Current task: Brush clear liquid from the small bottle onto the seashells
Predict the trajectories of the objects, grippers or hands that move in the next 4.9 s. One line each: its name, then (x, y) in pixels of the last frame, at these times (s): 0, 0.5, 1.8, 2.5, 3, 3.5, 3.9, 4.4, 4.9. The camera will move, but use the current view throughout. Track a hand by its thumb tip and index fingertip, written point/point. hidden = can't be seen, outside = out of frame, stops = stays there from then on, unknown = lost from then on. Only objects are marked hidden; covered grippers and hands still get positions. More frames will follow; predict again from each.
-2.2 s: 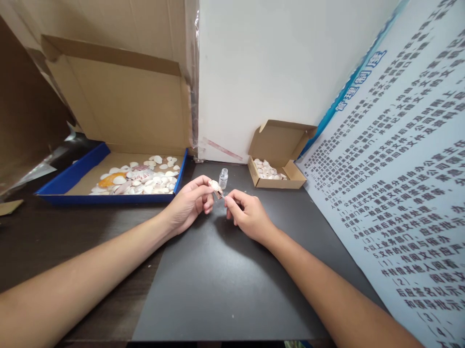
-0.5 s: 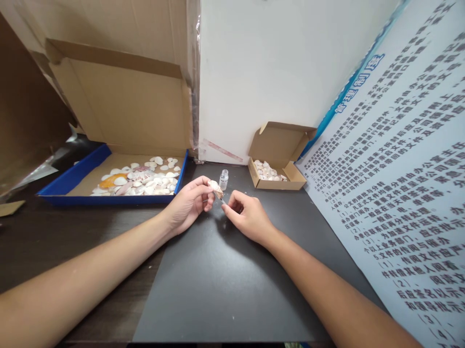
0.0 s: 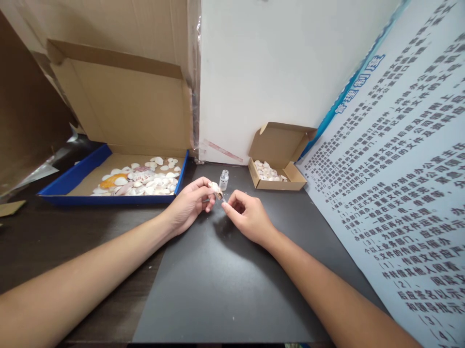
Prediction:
left hand: (218, 191)/(212, 189) (216, 191)/(213, 190) (214, 197)/(216, 195) (214, 197)/(217, 197) (215, 199)/(217, 197) (216, 200)/(218, 198) (217, 201)/(219, 199) (214, 198)/(215, 196) (214, 201)/(213, 199)
right hand: (223, 206)/(231, 213) (224, 204)/(228, 212) (227, 203)/(231, 211) (231, 198)/(234, 206) (228, 203)/(231, 210) (228, 201)/(230, 209) (229, 200)/(232, 208) (226, 205)/(227, 215) (228, 200)/(234, 212)

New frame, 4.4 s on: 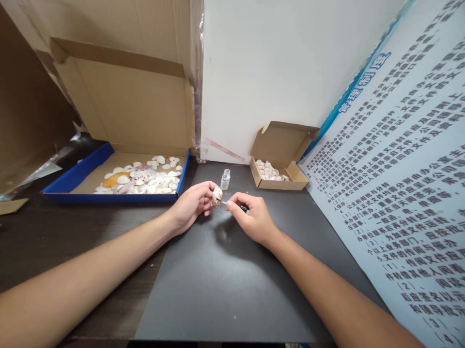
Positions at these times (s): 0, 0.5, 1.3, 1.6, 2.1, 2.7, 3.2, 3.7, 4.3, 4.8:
right hand: (228, 204)/(229, 214) (230, 199)/(236, 211) (230, 201)/(238, 211) (229, 202)/(237, 212) (232, 200)/(239, 210) (230, 205)/(237, 214) (229, 205)/(236, 215) (229, 203)/(236, 214) (229, 206)/(237, 215) (232, 202)/(240, 212)

